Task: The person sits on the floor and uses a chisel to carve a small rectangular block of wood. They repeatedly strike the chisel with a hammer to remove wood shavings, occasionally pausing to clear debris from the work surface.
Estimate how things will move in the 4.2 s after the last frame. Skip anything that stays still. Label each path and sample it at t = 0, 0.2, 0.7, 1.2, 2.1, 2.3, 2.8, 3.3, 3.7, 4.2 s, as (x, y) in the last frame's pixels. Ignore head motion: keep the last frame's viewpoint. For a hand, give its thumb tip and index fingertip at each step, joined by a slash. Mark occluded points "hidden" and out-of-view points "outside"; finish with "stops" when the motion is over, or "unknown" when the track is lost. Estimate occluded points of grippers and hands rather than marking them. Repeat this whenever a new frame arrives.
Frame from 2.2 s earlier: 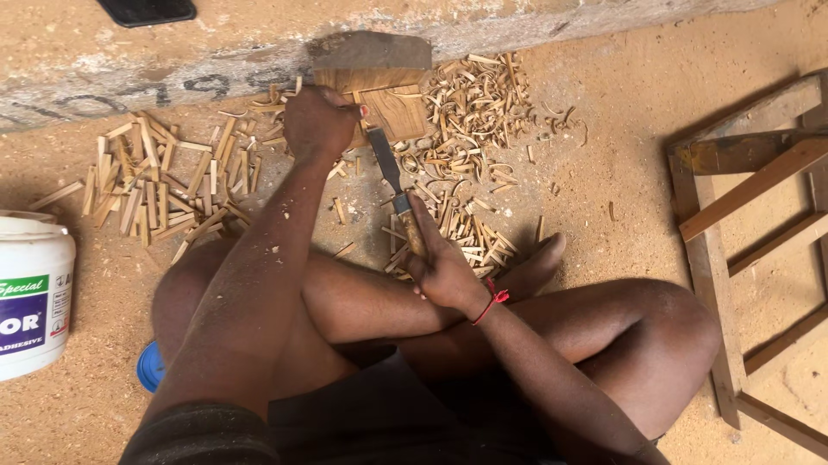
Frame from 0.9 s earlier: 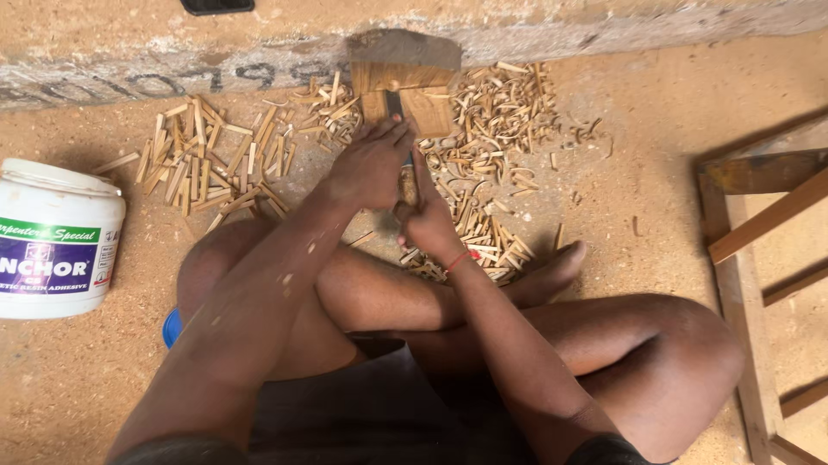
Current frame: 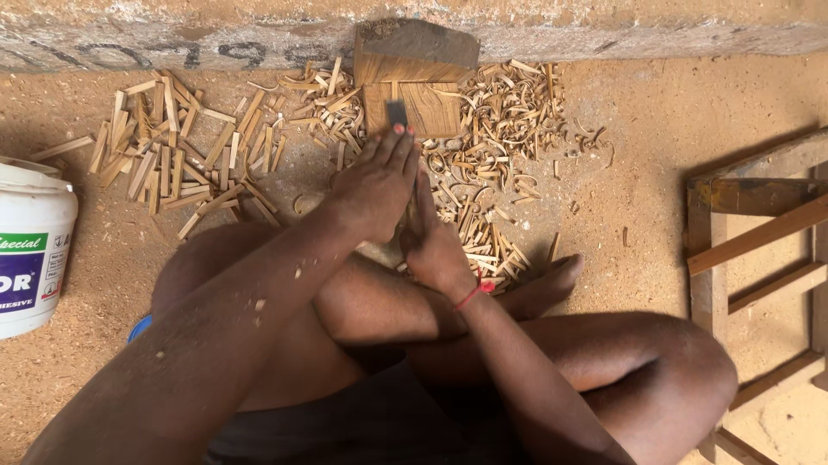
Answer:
wood-handled chisel: (410, 181) (407, 162) (427, 197) (414, 199) (511, 169) (490, 188) (428, 204) (419, 204) (412, 175) (469, 161)
left hand: (379, 209)/(406, 145) (382, 191)/(409, 121) (385, 204)/(423, 151) (383, 229)/(416, 157) (401, 111)/(382, 107) (408, 114)/(386, 118) (413, 108)/(388, 106) (389, 213)/(418, 160) (388, 202)/(414, 131) (392, 129)/(381, 99)
right hand: (404, 232)/(432, 168) (400, 217)/(425, 150) (431, 259)/(445, 188) (411, 255)/(423, 191) (483, 230)/(532, 167) (471, 249)/(512, 179) (426, 262)/(444, 193) (420, 255)/(441, 190) (405, 223)/(432, 162) (447, 211)/(490, 146)

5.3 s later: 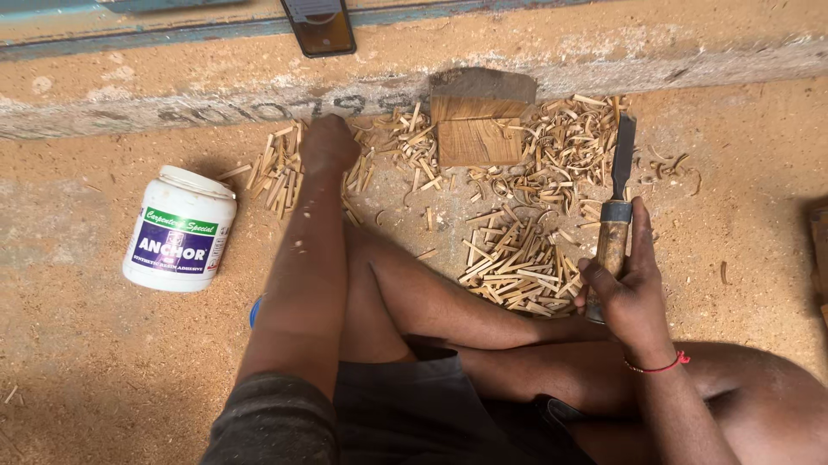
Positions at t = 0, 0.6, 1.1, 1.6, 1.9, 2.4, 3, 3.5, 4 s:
wood-handled chisel: (616, 212) (598, 215) (587, 219) (574, 221) (571, 223) (516, 226) (483, 222) (469, 189) (564, 202)
left hand: (348, 140)/(340, 141) (369, 138)/(355, 132) (463, 144)/(454, 132) (449, 157)/(438, 145) (459, 155)/(444, 149) (472, 136)/(456, 139) (460, 207)/(479, 183) (450, 217)/(471, 151) (471, 151)/(452, 135)
right hand: (585, 266)/(639, 203) (574, 272)/(622, 205) (563, 272)/(609, 207) (553, 275)/(597, 211) (548, 278)/(593, 213) (509, 275)/(531, 218) (481, 271)/(500, 211) (460, 231)/(484, 172) (542, 244)/(582, 196)

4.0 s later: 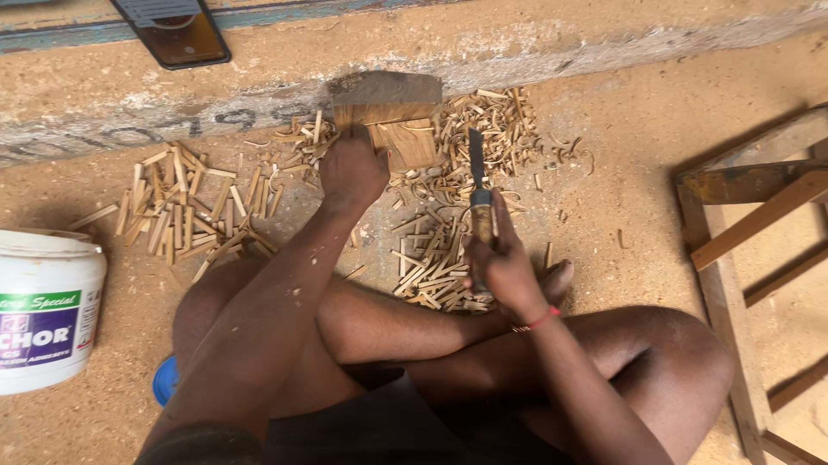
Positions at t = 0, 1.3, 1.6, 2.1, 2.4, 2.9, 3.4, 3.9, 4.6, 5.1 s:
wood-handled chisel: (481, 199) (501, 210) (494, 210) (474, 211) (467, 216) (412, 225) (410, 229) (399, 209) (402, 207) (394, 185)
left hand: (383, 155)/(360, 139) (190, 196)/(190, 190) (217, 195)/(212, 187) (377, 157)/(359, 151) (380, 144)/(365, 146) (389, 138)/(369, 139) (384, 249)/(407, 200) (387, 244)/(399, 171) (389, 248)/(394, 177) (383, 238)/(387, 159)
right hand: (468, 243)/(497, 190) (490, 260)/(519, 201) (481, 259)/(512, 198) (464, 268)/(491, 202) (461, 274)/(483, 215) (421, 280)/(426, 217) (417, 284)/(424, 219) (401, 248)/(415, 192) (399, 245)/(416, 188) (388, 222)/(407, 170)

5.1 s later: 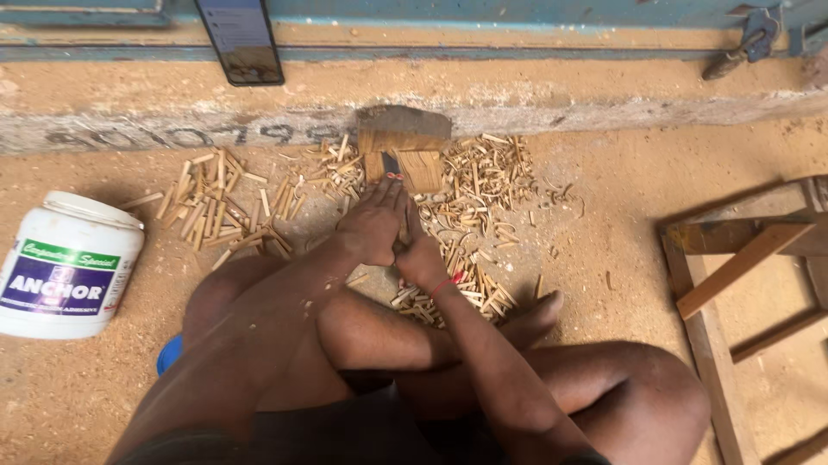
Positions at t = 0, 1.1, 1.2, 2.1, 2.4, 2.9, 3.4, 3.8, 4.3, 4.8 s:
wood-handled chisel: (402, 211) (439, 226) (426, 236) (403, 223) (419, 212) (539, 192) (588, 200) (581, 205) (561, 204) (541, 209)
small wooden stick: hidden (392, 164) (392, 164) (391, 165) (391, 165) (389, 162) (437, 254) hidden hidden hidden
left hand: (388, 256)/(399, 187) (393, 174)/(383, 173) (391, 174)/(383, 173) (381, 240)/(405, 190) (403, 242)/(420, 188) (393, 180)/(379, 158) (431, 265)/(446, 248) (371, 197)/(379, 189) (172, 168)/(183, 169) (221, 194)/(215, 188)
right hand: (394, 243)/(416, 200) (433, 270)/(457, 219) (421, 281)/(441, 227) (396, 264)/(419, 213) (406, 254)/(431, 206) (526, 239)/(570, 182) (555, 243)/(617, 196) (552, 253)/(605, 206) (534, 245)/(580, 203) (519, 253)/(559, 205)

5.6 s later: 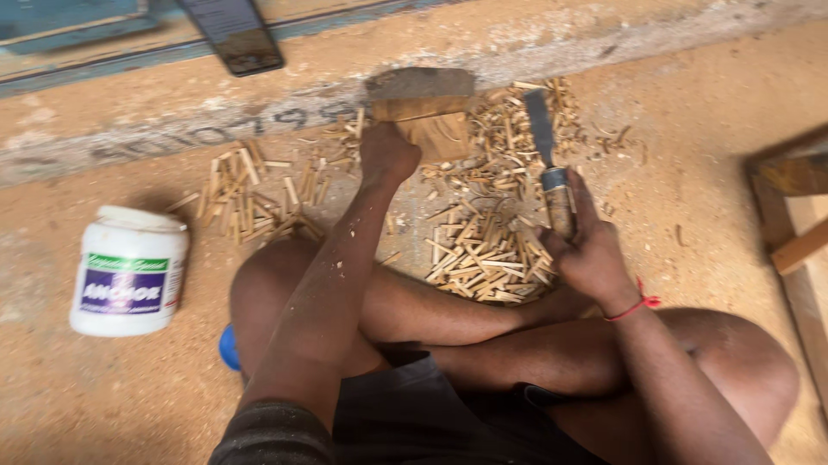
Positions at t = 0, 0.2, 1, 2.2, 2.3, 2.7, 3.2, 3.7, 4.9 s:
wood-handled chisel: (554, 180) (548, 181) (450, 214) (433, 180) (430, 176) (493, 168) (463, 204) (449, 212) (521, 153)
small wooden stick: hidden (417, 136) (419, 128) (414, 117) (414, 117) (417, 126) stops
left hand: (409, 146)/(399, 143) (414, 149)/(409, 145) (428, 135)/(412, 136) (429, 213)/(432, 139) (425, 201)/(430, 133) (422, 140)/(410, 136) (421, 134)/(407, 133) (426, 177)/(424, 169) (419, 144)/(399, 130)
right hand: (539, 230)/(577, 166) (535, 233)/(572, 170) (455, 260)/(463, 205) (435, 226)/(447, 171) (430, 218)/(444, 163) (480, 204)/(509, 161) (462, 248)/(476, 191) (454, 258)/(466, 201) (500, 200)/(538, 146)

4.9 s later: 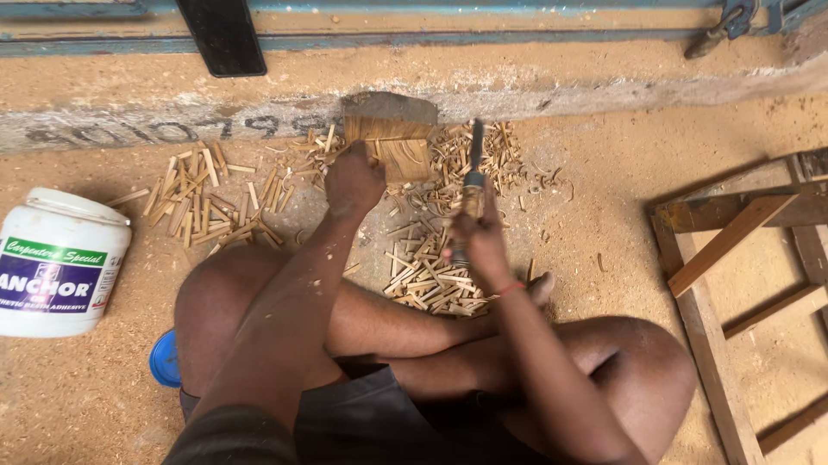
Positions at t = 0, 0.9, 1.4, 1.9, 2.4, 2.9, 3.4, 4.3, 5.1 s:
wood-handled chisel: (474, 181) (524, 186) (519, 184) (496, 181) (490, 186) (488, 189) (486, 193) (436, 224) (401, 235)
small wooden stick: (378, 151) (427, 225) hidden hidden hidden hidden hidden hidden hidden
small wooden stick: hidden hidden hidden hidden hidden (240, 188) (328, 143) (381, 157) (383, 158)
left hand: (380, 168)/(362, 154) (425, 229)/(429, 219) (224, 141)/(230, 141) (191, 211)/(195, 209) (218, 223)/(227, 213) (235, 198)/(224, 156) (317, 154)/(316, 142) (384, 189)/(381, 157) (376, 255)/(404, 205)
right hand: (455, 220)/(487, 177) (505, 233)/(545, 182) (496, 229)/(537, 177) (479, 228)/(513, 175) (475, 231)/(509, 177) (471, 234)/(505, 181) (467, 237)/(504, 184) (430, 275)/(449, 215) (402, 281)/(416, 224)

